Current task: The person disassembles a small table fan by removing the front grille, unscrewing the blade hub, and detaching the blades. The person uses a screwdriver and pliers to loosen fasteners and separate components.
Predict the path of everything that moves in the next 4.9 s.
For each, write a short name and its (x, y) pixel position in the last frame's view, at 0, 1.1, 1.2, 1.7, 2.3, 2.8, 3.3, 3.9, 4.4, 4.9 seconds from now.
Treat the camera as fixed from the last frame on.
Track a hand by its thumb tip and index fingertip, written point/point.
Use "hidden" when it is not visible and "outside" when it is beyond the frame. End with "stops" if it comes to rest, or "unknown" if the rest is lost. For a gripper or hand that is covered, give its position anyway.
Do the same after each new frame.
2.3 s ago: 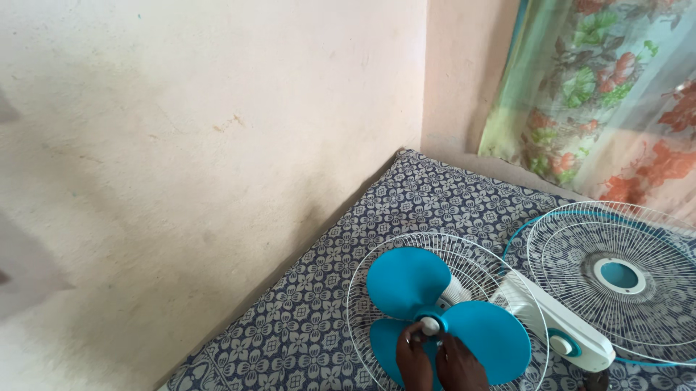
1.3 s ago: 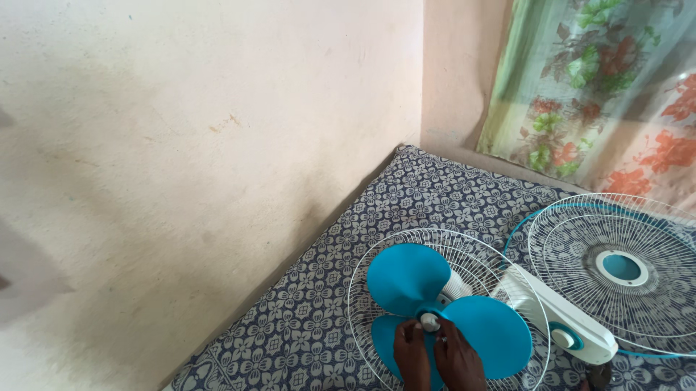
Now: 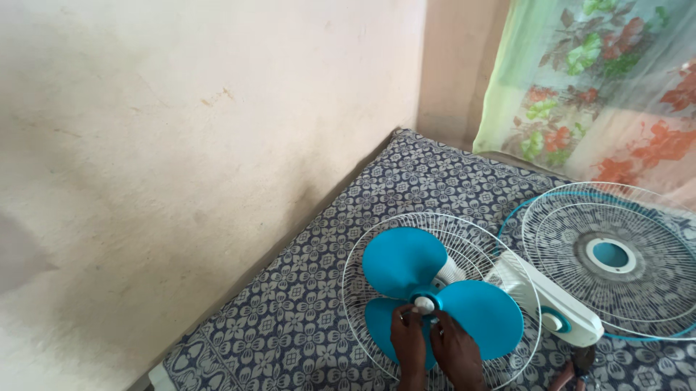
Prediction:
white blade cap nut: (424, 305) (423, 305) (425, 306) (422, 303) (421, 305) (421, 308) (421, 314) (550, 329) (639, 364) (636, 353)
left hand: (414, 307)/(414, 307) (417, 307)/(415, 306) (415, 303)/(414, 303) (413, 300)/(410, 297) (409, 309)/(403, 304) (414, 308)/(413, 307) (418, 309)/(410, 304) (533, 329)/(526, 321) (611, 363)/(617, 352) (602, 365)/(599, 347)
right hand: (434, 328)/(437, 310) (435, 334)/(431, 307) (437, 332)/(435, 312) (431, 328)/(433, 307) (430, 329)/(431, 302) (431, 332)/(428, 305) (424, 326)/(429, 309) (544, 341)/(550, 332) (633, 366)/(632, 363) (647, 370)/(652, 370)

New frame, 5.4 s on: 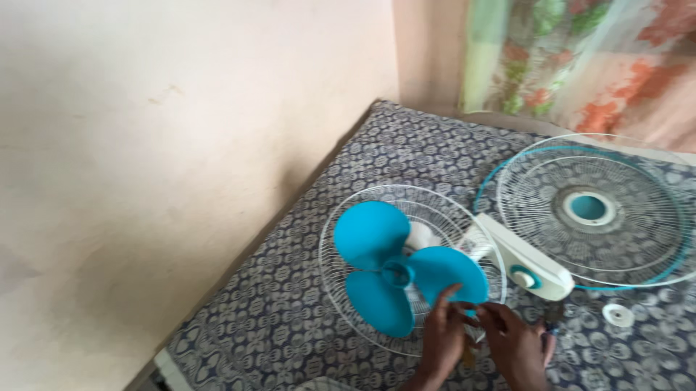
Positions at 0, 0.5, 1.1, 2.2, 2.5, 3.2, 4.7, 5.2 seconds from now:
left hand: (456, 313)/(453, 289) (395, 275)/(380, 265) (393, 276)/(384, 264) (393, 263)/(384, 246) (391, 263)/(384, 247) (385, 271)/(382, 254) (388, 267)/(386, 259) (384, 256)/(373, 278)
right hand: (480, 312)/(483, 305) (390, 271)/(397, 244) (392, 273)/(406, 252) (395, 275)/(420, 290) (393, 276)/(419, 291) (394, 280)/(418, 298) (419, 285)/(422, 280) (421, 275)/(420, 276)

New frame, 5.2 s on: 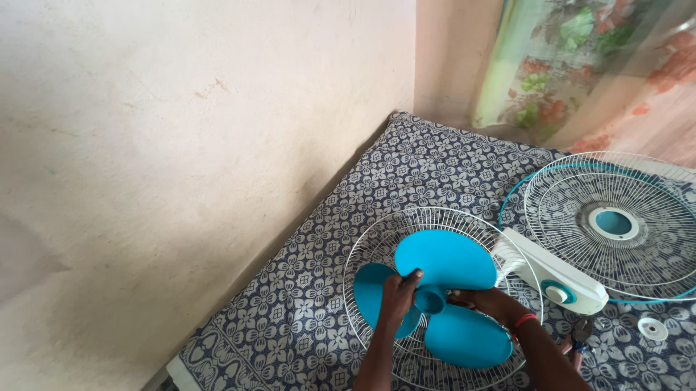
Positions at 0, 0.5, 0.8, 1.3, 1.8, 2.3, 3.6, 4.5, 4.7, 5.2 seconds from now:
blue three-blade fan propeller: (431, 300) (426, 296) (427, 297) (424, 298) (422, 295) (396, 297) (399, 305) (407, 304) (411, 303) (455, 306)
left hand: (420, 272)/(408, 295) (412, 265)/(401, 290) (412, 265)/(403, 289) (409, 266)/(399, 288) (403, 258)/(395, 280) (385, 264)/(373, 288) (386, 273)/(375, 297) (395, 272)/(383, 295) (399, 271)/(388, 295) (451, 270)/(435, 293)
right hand: (454, 293)/(450, 294) (448, 296)/(442, 290) (448, 287)/(439, 292) (447, 298)/(439, 297) (443, 296)/(433, 279) (434, 288)/(425, 285) (428, 303)/(425, 287) (436, 305)/(434, 297) (449, 297)/(443, 298) (545, 319)/(520, 336)

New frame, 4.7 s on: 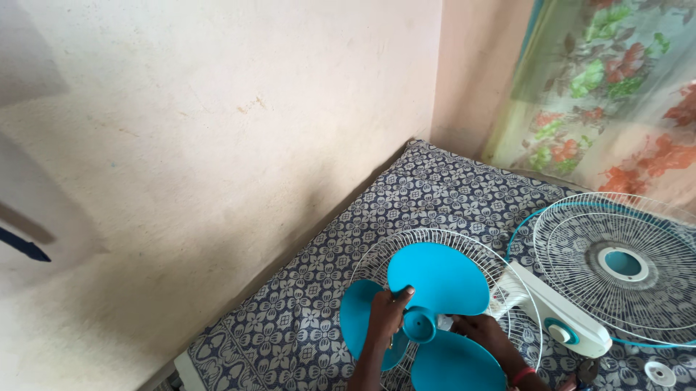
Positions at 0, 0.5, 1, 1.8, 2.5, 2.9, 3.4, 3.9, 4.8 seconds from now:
blue three-blade fan propeller: (419, 325) (464, 331) (475, 340) outside (672, 334) stops
left hand: (410, 289)/(397, 312) (461, 291)/(444, 313) (483, 298)/(466, 320) outside (578, 380)/(584, 382) (424, 333)/(412, 324) (421, 330)/(414, 327) (418, 330)/(417, 330) (421, 327)/(414, 319)
right hand: (458, 321)/(451, 321) (554, 350)/(528, 367) (539, 386)/(539, 383) outside outside (455, 336)/(457, 327) (426, 324)/(432, 317) (424, 319)/(430, 316) (432, 319)/(432, 310)

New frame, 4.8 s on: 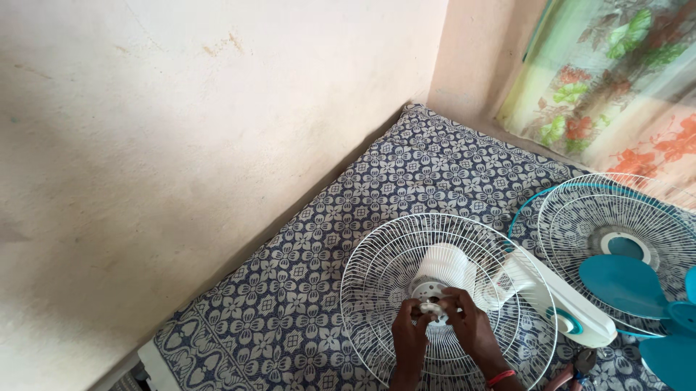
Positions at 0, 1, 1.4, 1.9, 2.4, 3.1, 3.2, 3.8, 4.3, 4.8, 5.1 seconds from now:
white grille lock ring: (431, 308) (417, 326) (413, 333) (431, 323) (594, 344) outside outside outside outside stops
left hand: (430, 313)/(422, 303) (415, 322)/(416, 317) (413, 329)/(415, 320) (433, 318)/(432, 306) (614, 342)/(618, 323) outside/(694, 348) outside/(692, 338) (686, 338)/(675, 317) (551, 342)/(552, 339) (353, 284)/(344, 281) (354, 285)/(352, 288)
right hand: (444, 305)/(444, 295) (439, 317)/(429, 306) (438, 321)/(430, 306) (454, 322)/(450, 321) (622, 348)/(610, 345) outside outside outside (620, 351)/(618, 346) (582, 314)/(550, 311) (514, 319)/(499, 309)

